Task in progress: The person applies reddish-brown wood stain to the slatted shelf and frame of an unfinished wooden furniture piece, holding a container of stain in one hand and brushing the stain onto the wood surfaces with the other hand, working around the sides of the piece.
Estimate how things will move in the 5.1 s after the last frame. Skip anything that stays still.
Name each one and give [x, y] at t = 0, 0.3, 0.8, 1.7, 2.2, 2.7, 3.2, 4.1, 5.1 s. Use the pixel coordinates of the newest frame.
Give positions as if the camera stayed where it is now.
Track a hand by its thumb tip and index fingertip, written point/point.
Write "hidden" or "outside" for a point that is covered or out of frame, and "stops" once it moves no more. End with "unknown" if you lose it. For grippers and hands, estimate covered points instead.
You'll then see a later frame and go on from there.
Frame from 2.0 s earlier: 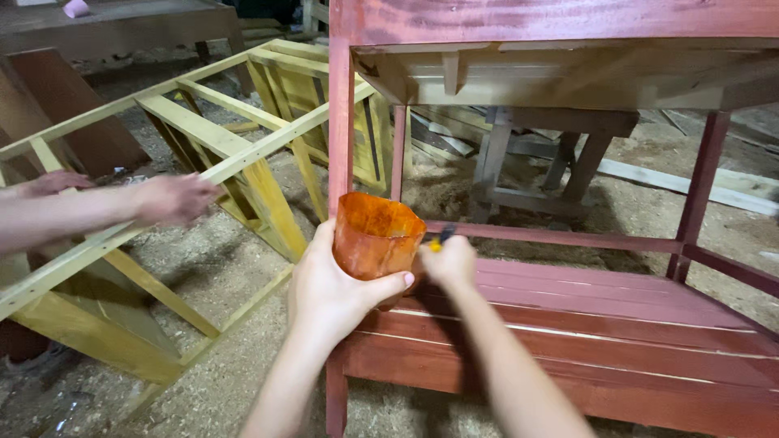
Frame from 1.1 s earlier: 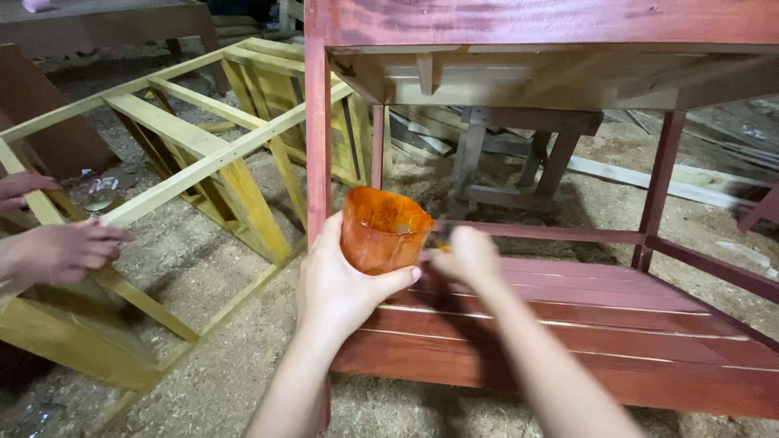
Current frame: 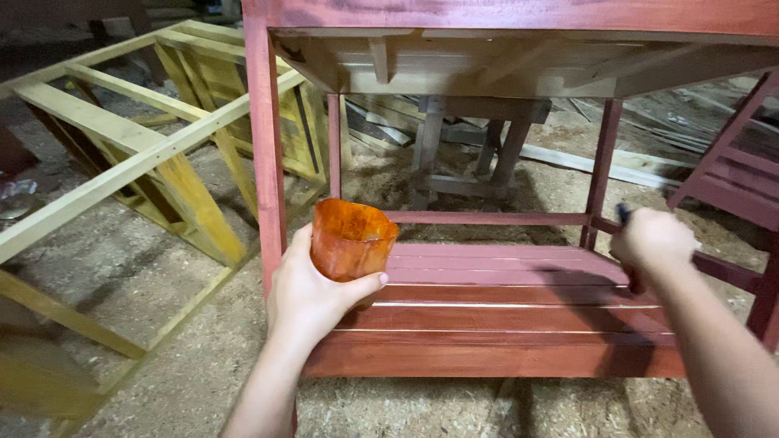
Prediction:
orange plastic stain cup: [353, 241] [357, 248] [374, 249] [424, 265] [438, 272] [442, 277] [417, 257] [423, 240] [411, 244]
paintbrush with yellow and black handle: [631, 249] [523, 266] [479, 261] [629, 277] [567, 221] [485, 270] [533, 235] [501, 260] [547, 273]
left hand: [381, 281]/[326, 223] [386, 289]/[330, 224] [404, 290]/[354, 232] [454, 307]/[400, 238] [451, 322]/[412, 238] [446, 325]/[421, 241] [430, 301]/[391, 234] [437, 280]/[400, 215] [425, 286]/[389, 220]
right hand: [624, 243]/[640, 236] [526, 261]/[533, 265] [479, 246]/[478, 249] [620, 282]/[624, 275] [578, 211]/[576, 205] [475, 279]/[467, 263] [538, 220]/[540, 225] [498, 265]/[502, 259] [545, 278]/[549, 274]

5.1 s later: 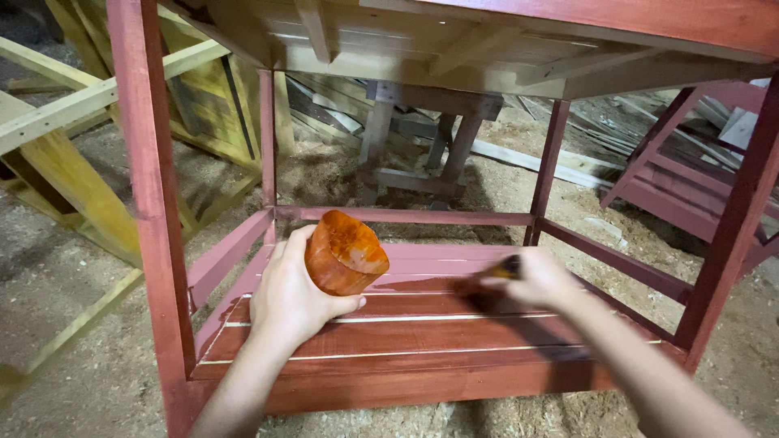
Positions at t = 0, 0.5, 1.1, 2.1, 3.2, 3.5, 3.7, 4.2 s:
orange plastic stain cup: [344, 254] [339, 253] [379, 253] [458, 257] [391, 245] [385, 247] [362, 250] [319, 253]
paintbrush with yellow and black handle: [491, 279] [404, 254] [445, 259] [577, 266] [522, 257] [588, 254] [563, 265] [378, 255]
left hand: [360, 302]/[320, 225] [355, 302]/[310, 221] [391, 303]/[354, 224] [466, 307]/[431, 228] [410, 295]/[358, 212] [403, 296]/[355, 218] [381, 299]/[333, 224] [347, 303]/[284, 224]
right hand: [488, 285]/[492, 280] [400, 262]/[402, 254] [446, 261]/[451, 255] [569, 270]/[572, 265] [518, 246]/[543, 256] [586, 255]/[591, 251] [559, 273]/[559, 268] [372, 269]/[377, 258]

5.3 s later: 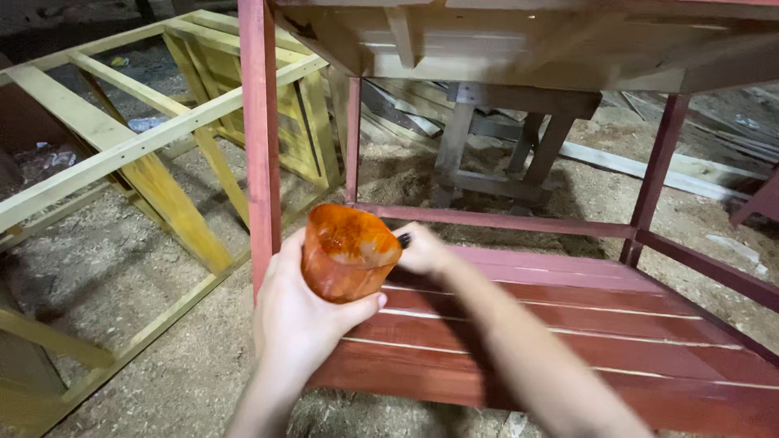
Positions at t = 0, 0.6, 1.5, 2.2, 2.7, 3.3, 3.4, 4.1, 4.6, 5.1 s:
orange plastic stain cup: [349, 253] [396, 256] [399, 249] [355, 218] [362, 211] [361, 202] [361, 199] [353, 192] [354, 177] [355, 179]
paintbrush with yellow and black handle: [402, 243] [514, 210] [507, 217] [489, 255] [441, 259] [375, 264] [393, 268] [375, 259] [404, 234] [415, 244]
left hand: [377, 300]/[314, 224] [410, 304]/[368, 232] [414, 296]/[369, 226] [383, 260]/[329, 200] [389, 253]/[334, 193] [385, 242]/[331, 178] [384, 236]/[332, 176] [377, 231]/[322, 175] [380, 212]/[322, 159] [380, 216]/[322, 159]
right hand: [383, 260]/[381, 252] [516, 209]/[514, 201] [519, 199]/[516, 202] [488, 245]/[507, 254] [379, 251]/[372, 231] [369, 275]/[370, 268] [400, 278]/[397, 272] [377, 270]/[371, 266] [406, 232]/[403, 227] [414, 230]/[430, 235]

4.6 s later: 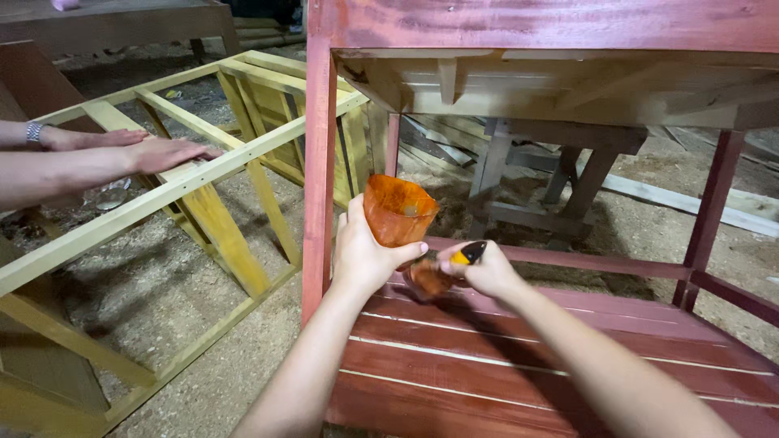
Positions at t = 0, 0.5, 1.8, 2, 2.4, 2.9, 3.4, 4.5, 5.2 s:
orange plastic stain cup: [398, 212] [400, 214] [408, 204] [424, 207] [441, 240] [410, 282] [435, 343] [430, 392] [438, 373]
paintbrush with yellow and black handle: [443, 268] [452, 277] [429, 273] [523, 298] [725, 334] [465, 335] outside outside [503, 306]
left hand: [424, 248]/[367, 194] [423, 252]/[368, 194] [432, 246]/[372, 184] [446, 249]/[395, 190] [465, 277]/[419, 214] [435, 339]/[372, 244] [487, 387]/[390, 309] [494, 435]/[379, 334] [472, 411]/[379, 341]
right hand: [445, 267]/[442, 261] [452, 263]/[467, 269] [434, 259]/[448, 265] [541, 286]/[546, 292] [713, 333]/[725, 332] [433, 327]/[442, 324] outside outside [504, 306]/[506, 298]

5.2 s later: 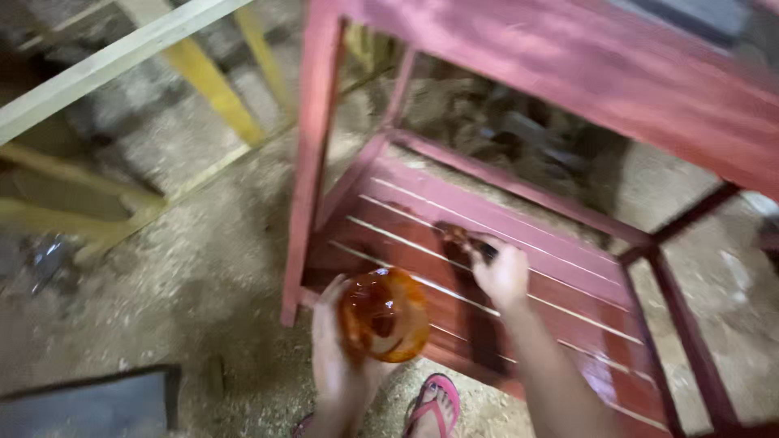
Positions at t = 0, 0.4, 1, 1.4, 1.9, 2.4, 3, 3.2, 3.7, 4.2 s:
orange plastic stain cup: [383, 315] [374, 297] [376, 297] [364, 305] [377, 317] [394, 309] [448, 322] [461, 322] [468, 308] [475, 325]
paintbrush with yellow and black handle: [466, 243] [460, 246] [383, 223] [398, 234] [474, 255] [406, 199] [606, 311] [638, 332] [556, 352] [520, 333]
left hand: [401, 340]/[344, 285] [390, 316]/[333, 267] [394, 312]/[333, 272] [380, 316]/[321, 278] [395, 326]/[331, 286] [415, 327]/[355, 278] [454, 343]/[425, 283] [463, 348]/[441, 284] [461, 346]/[451, 272] [463, 344]/[460, 280]
right hand: [466, 245]/[472, 236] [458, 250]/[454, 237] [390, 232]/[377, 219] [403, 241]/[394, 229] [476, 257]/[471, 243] [411, 195]/[415, 197] [617, 314]/[623, 319] [639, 329]/[648, 338] [564, 359]/[568, 339] [519, 335]/[520, 321]

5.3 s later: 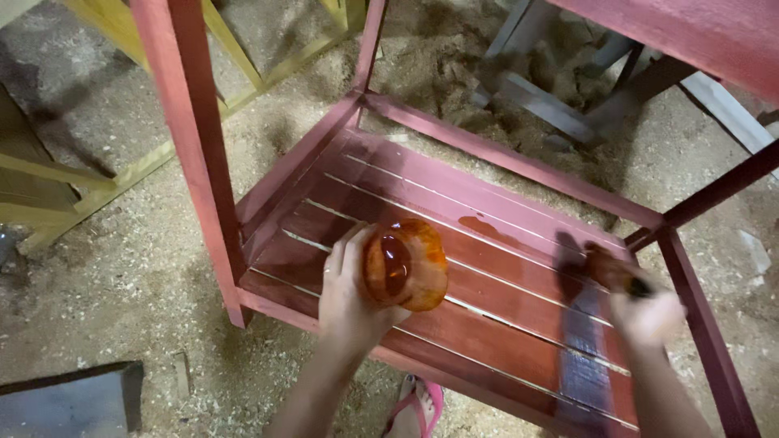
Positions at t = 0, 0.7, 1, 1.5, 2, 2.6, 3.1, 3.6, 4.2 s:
orange plastic stain cup: [405, 264] [398, 265] [408, 269] [409, 269] [425, 274] [491, 289] [499, 290] [469, 277] [345, 264]
paintbrush with yellow and black handle: [615, 273] [585, 272] [449, 216] [536, 275] [632, 311] [639, 305] [612, 284] [627, 293] [392, 202]
left hand: [405, 306]/[372, 227] [399, 300]/[369, 229] [408, 309]/[380, 234] [411, 306]/[382, 235] [425, 313]/[399, 234] [486, 326]/[471, 244] [487, 328]/[480, 247] [462, 312]/[445, 235] [358, 302]/[306, 232]
right hand: [626, 270]/[624, 259] [575, 278]/[573, 262] [454, 229]/[451, 217] [538, 283]/[533, 268] [618, 309]/[627, 304] [617, 312]/[624, 299] [603, 295]/[619, 297] [616, 301]/[623, 294] [401, 223]/[392, 203]

